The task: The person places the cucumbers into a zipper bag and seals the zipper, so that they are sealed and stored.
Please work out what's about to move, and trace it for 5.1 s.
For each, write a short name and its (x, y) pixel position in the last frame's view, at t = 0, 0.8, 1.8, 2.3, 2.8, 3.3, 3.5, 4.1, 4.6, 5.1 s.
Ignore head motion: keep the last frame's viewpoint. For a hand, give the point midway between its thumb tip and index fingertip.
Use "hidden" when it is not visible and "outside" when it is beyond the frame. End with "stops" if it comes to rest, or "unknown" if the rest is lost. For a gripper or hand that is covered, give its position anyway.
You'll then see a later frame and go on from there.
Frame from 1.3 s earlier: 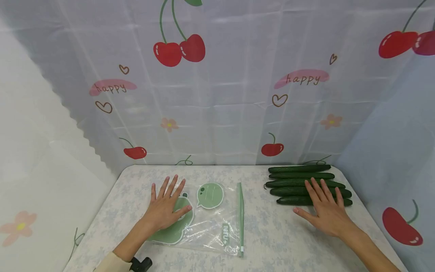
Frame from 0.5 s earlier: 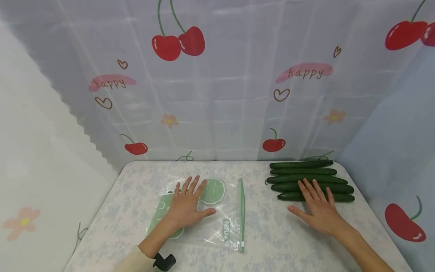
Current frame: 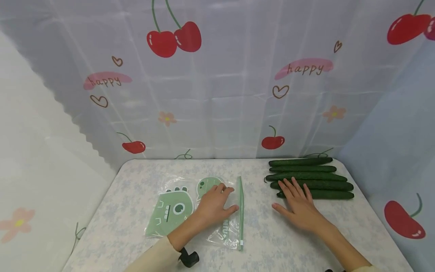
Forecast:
left hand: (237, 199) (236, 210) (235, 204) (229, 199) (225, 198) (224, 193) stops
right hand: (278, 192) (248, 199) (241, 209) (241, 209) (241, 210) (241, 210) (242, 210) (280, 197) (344, 196) (352, 196)

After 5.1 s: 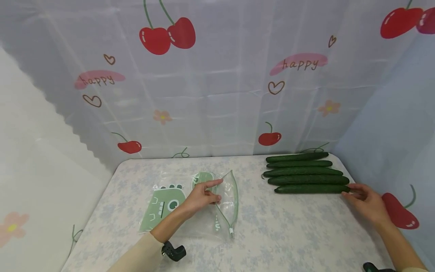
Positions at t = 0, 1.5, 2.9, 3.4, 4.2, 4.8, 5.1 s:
clear zipper bag with green dinosaur print: (191, 206) (191, 207) (194, 207) (194, 207) (202, 207) (207, 207) (208, 207)
dark green cucumber: (313, 189) (311, 188) (265, 182) (262, 183) (241, 182) (228, 183) (228, 184)
left hand: (224, 189) (226, 189) (229, 188) (227, 185) (237, 187) (243, 187) (245, 187)
right hand: (348, 190) (355, 188) (296, 184) (294, 183) (276, 182) (263, 181) (261, 183)

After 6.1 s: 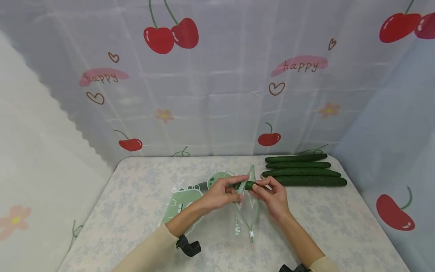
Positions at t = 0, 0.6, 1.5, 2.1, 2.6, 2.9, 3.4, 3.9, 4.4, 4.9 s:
dark green cucumber: (226, 185) (222, 187) (214, 184) stops
left hand: (249, 187) (245, 196) (244, 196) (242, 197) stops
right hand: (258, 187) (256, 188) (254, 186) (261, 184) (321, 179) (341, 179) (347, 179) (348, 177) (354, 180) (353, 186)

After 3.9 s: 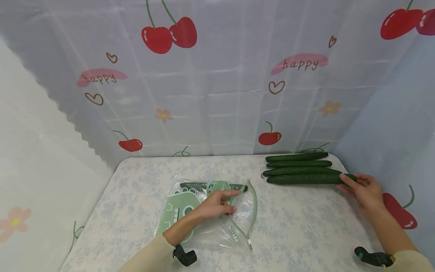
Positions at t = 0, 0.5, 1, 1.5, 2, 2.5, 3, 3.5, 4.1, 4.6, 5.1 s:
dark green cucumber: (312, 179) (315, 181) (311, 187) (291, 195) (270, 196) (248, 195) (232, 195) (227, 196) (223, 194) (213, 194) (212, 194)
right hand: (349, 176) (355, 179) (354, 185) (329, 192) (307, 193) (284, 192) (264, 191) (253, 192) (258, 192) (253, 192) (260, 187)

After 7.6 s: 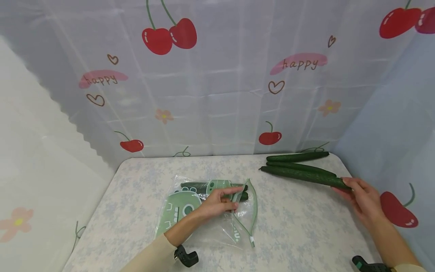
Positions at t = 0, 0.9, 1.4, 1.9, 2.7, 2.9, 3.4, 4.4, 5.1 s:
dark green cucumber: (307, 176) (304, 202) (283, 205) (261, 203) (228, 203) (227, 203) (223, 204) (218, 204) (212, 204)
right hand: (346, 179) (350, 202) (322, 202) (298, 199) (259, 200) (258, 199) (255, 201) (254, 205) (251, 206)

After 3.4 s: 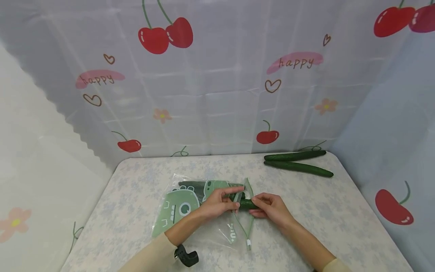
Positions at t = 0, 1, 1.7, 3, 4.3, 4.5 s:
dark green cucumber: (221, 203) (215, 204) (210, 203) stops
dark green cucumber: (299, 167) (299, 167) (299, 167) (299, 167) (298, 173) (299, 177)
right hand: (253, 200) (252, 204) (249, 205) (332, 174) (326, 180) (330, 183)

